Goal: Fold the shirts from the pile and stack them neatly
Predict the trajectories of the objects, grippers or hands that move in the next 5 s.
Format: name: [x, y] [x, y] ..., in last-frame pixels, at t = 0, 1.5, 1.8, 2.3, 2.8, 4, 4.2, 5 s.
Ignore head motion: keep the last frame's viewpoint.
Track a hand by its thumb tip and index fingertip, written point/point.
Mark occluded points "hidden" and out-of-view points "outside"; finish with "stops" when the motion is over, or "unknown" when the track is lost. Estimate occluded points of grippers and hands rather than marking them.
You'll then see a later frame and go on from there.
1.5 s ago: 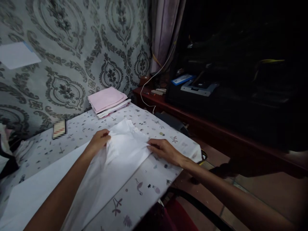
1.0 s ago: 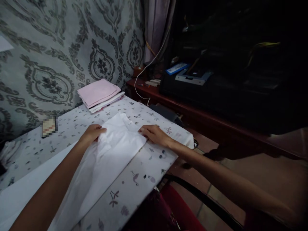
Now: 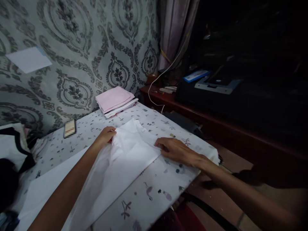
white shirt: [99, 170] [102, 174] [100, 173] [101, 171] [102, 171] [96, 179] stops
left hand: [117, 134]/[117, 133] outside outside outside/[15, 229] outside/[15, 227] [103, 146]/[105, 143] [100, 149]/[101, 149] [100, 160]/[104, 162]
right hand: [165, 151]/[156, 148] [106, 150]/[104, 146] [104, 149]/[105, 149] [105, 146]/[106, 146] [105, 146]/[104, 145] [125, 134]/[124, 131] [121, 131]/[121, 132] [118, 136]/[115, 134]

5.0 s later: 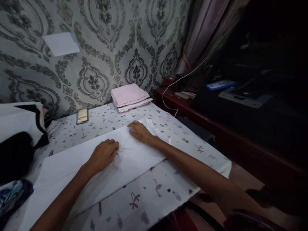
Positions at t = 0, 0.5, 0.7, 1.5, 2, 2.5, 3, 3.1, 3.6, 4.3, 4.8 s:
white shirt: [106, 167] [110, 161] [111, 160] [113, 161] [115, 161] [116, 159] [118, 157] [117, 157] [117, 156] [118, 156] [119, 155]
left hand: [114, 149]/[117, 152] [131, 129]/[134, 124] [135, 132]/[137, 126] [131, 134]/[132, 129] [143, 133]/[145, 130] [144, 128]/[145, 129] [144, 116]/[147, 115] [144, 117]/[146, 116] [143, 117]/[145, 117] [145, 119]/[148, 119] [146, 117]/[149, 119]
right hand: [131, 130]/[128, 127] [167, 139]/[161, 138] [174, 144]/[169, 143] [174, 148]/[175, 152] [179, 142]/[174, 147] [173, 144]/[174, 149] [158, 123]/[157, 121] [153, 119]/[152, 117] [149, 117]/[146, 117] [153, 119]/[153, 120] [154, 119]/[153, 120]

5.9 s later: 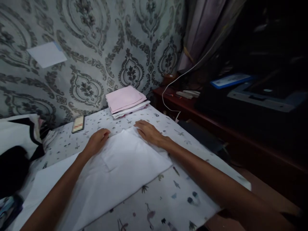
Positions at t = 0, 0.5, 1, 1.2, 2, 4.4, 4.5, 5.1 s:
white shirt: [103, 178] [111, 172] [105, 174] [108, 170] [115, 169] [98, 178] [112, 167] [106, 170]
left hand: [110, 135]/[113, 134] [81, 160]/[88, 153] [70, 196]/[76, 180] [69, 191]/[73, 179] [30, 189]/[37, 188] unknown
right hand: [138, 129]/[133, 128] [137, 133]/[134, 129] [90, 172]/[86, 168] [72, 180]/[68, 178] [71, 176]/[66, 170] [131, 173]/[128, 162] [103, 197]/[101, 187] outside

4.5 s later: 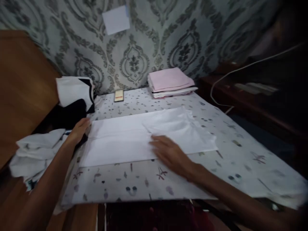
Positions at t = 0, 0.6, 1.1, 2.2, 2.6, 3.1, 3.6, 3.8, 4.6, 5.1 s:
white shirt: [147, 137] [147, 136] [147, 134] [159, 135] [158, 134] [160, 135] stops
left hand: [90, 122]/[91, 120] [95, 125]/[93, 122] [99, 114]/[99, 110] [138, 115]/[135, 115] [138, 117]/[138, 114] [138, 136]/[138, 130] [140, 126]/[138, 124] [136, 130]/[136, 126] [120, 114]/[122, 113] [122, 112]/[123, 115]
right hand: [154, 149]/[149, 144] [82, 167]/[82, 166] [95, 151]/[91, 148] [138, 143]/[133, 135] [141, 146]/[139, 136] [137, 152]/[132, 147] [150, 150]/[148, 140] [149, 136]/[144, 132] [136, 122]/[137, 115] [136, 122]/[136, 116]

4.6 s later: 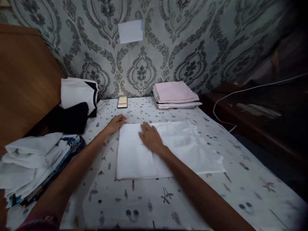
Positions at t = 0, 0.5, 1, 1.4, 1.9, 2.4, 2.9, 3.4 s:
left hand: [124, 121]/[126, 120] [126, 120]/[127, 123] [124, 165]/[122, 160] [121, 176]/[122, 171] [115, 176]/[117, 173] [107, 186]/[113, 178] [113, 192]/[123, 174] [114, 186]/[117, 181]
right hand: [140, 133]/[141, 125] [140, 132]/[140, 125] [141, 133]/[141, 125] [122, 152]/[123, 142] [122, 156]/[123, 143] [119, 166]/[121, 154] [125, 172]/[125, 174] [124, 168]/[123, 172]

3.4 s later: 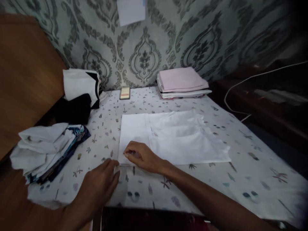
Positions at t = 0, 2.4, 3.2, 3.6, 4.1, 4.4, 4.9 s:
white shirt: [171, 138] [189, 134] [211, 135] [207, 132] [193, 139] [192, 138] [189, 138]
left hand: [116, 169]/[120, 165] [206, 126]/[198, 118] [226, 156]/[222, 152] [232, 160]/[228, 146] [199, 113]/[197, 107] [173, 109]/[172, 104] [160, 110]/[159, 112]

